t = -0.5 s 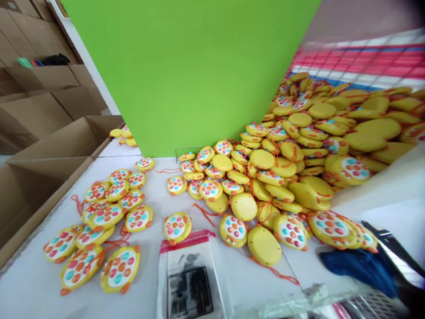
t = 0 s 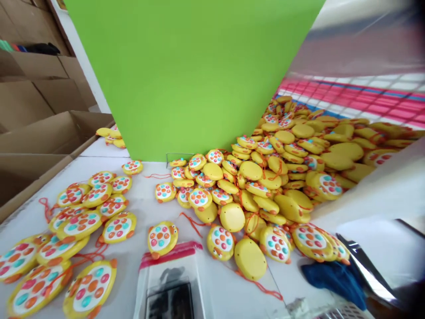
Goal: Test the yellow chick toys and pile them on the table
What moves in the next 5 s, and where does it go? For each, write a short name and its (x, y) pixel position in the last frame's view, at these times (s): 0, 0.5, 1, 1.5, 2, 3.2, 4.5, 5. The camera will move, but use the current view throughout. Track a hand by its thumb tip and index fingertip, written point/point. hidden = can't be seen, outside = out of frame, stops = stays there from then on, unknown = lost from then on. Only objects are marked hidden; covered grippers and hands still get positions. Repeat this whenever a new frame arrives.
yellow chick toy: (162, 237) (162, 237) (162, 234) (167, 261) (171, 262) (137, 207) stops
yellow chick toy: (201, 198) (201, 198) (201, 198) (201, 198) (201, 198) (186, 212) (176, 264) (125, 229)

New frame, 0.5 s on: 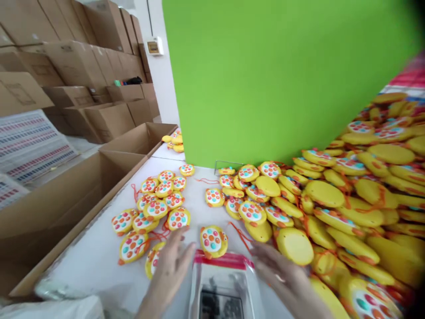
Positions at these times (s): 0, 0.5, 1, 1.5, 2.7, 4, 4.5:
yellow chick toy: (212, 240) (213, 239) (220, 268) (225, 271) (194, 208) stops
yellow chick toy: (252, 213) (252, 213) (252, 213) (252, 213) (238, 226) (229, 275) (183, 224)
left hand: (196, 241)/(190, 230) (209, 238)/(208, 231) (211, 256)/(211, 248) (212, 265)/(213, 253) (219, 236)/(225, 237) (217, 263)/(221, 251) (179, 229)/(184, 226)
right hand: (249, 258)/(246, 246) (223, 234)/(223, 228) (225, 258)/(223, 239) (241, 274)/(235, 247) (246, 239)/(237, 217) (239, 269)/(234, 258) (226, 225)/(223, 217)

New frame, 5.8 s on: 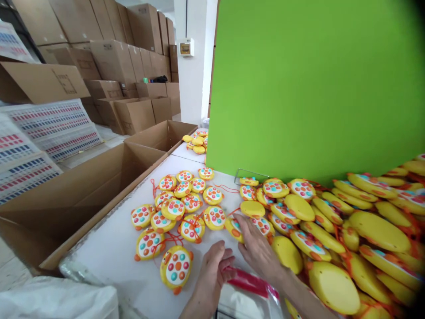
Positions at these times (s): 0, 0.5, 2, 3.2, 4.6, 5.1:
yellow chick toy: (235, 228) (244, 275) (228, 256) (197, 215) stops
yellow chick toy: (252, 209) (252, 209) (252, 209) (249, 280) (202, 186) (202, 186)
yellow chick toy: (262, 226) (262, 226) (262, 226) (262, 226) (262, 226) (240, 243)
right hand: (245, 239)/(233, 215) (264, 288)/(264, 254) (250, 253)/(245, 248) (262, 268)/(253, 255) (268, 252)/(266, 237) (252, 252)/(243, 244)

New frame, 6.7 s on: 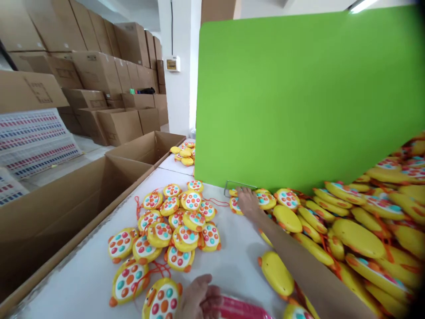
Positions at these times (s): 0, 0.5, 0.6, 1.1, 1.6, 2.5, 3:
yellow chick toy: (235, 192) (231, 194) (229, 194) (229, 222) (239, 299) outside outside
left hand: (207, 276)/(210, 278) (224, 274)/(226, 277) (223, 278)/(226, 282) (209, 259)/(219, 266) (231, 288)/(235, 281) outside outside
right hand: (235, 197)/(237, 192) (239, 202)/(235, 196) (232, 201)/(232, 193) (239, 225)/(229, 216) (268, 296)/(255, 273) outside outside

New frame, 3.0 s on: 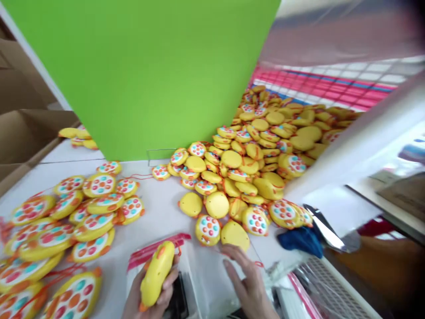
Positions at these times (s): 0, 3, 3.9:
yellow chick toy: (157, 273) (184, 271) (172, 271)
thin metal hand tool: hidden (205, 254) (180, 260)
left hand: (156, 265)/(170, 257) (173, 260)/(186, 250) (176, 271)/(170, 247)
right hand: (229, 264)/(224, 250) (206, 265)/(202, 255) (180, 258)/(183, 261)

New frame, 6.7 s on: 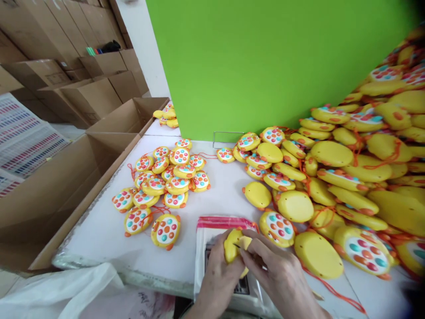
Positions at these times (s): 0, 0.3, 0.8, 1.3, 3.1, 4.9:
yellow chick toy: (236, 250) (236, 250) (237, 251) (238, 251) (224, 241) (232, 236)
thin metal hand tool: (244, 251) (244, 251) (245, 249) (251, 245) (353, 271) hidden
left hand: (243, 249)/(235, 230) (244, 251)/(237, 231) (244, 251)/(239, 231) (244, 254)/(236, 229) (228, 245)/(222, 230) (216, 236)/(222, 228)
right hand: (246, 249)/(245, 252) (245, 250)/(245, 253) (246, 250)/(247, 254) (252, 244)/(256, 254) (355, 280)/(352, 285) (252, 236)/(245, 226)

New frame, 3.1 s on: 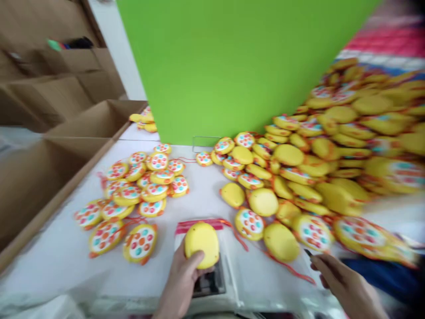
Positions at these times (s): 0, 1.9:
yellow chick toy: (202, 245) (209, 239)
left hand: (205, 248)/(201, 234) (193, 241)/(200, 232)
right hand: (312, 262)/(311, 268) (227, 236)/(223, 227)

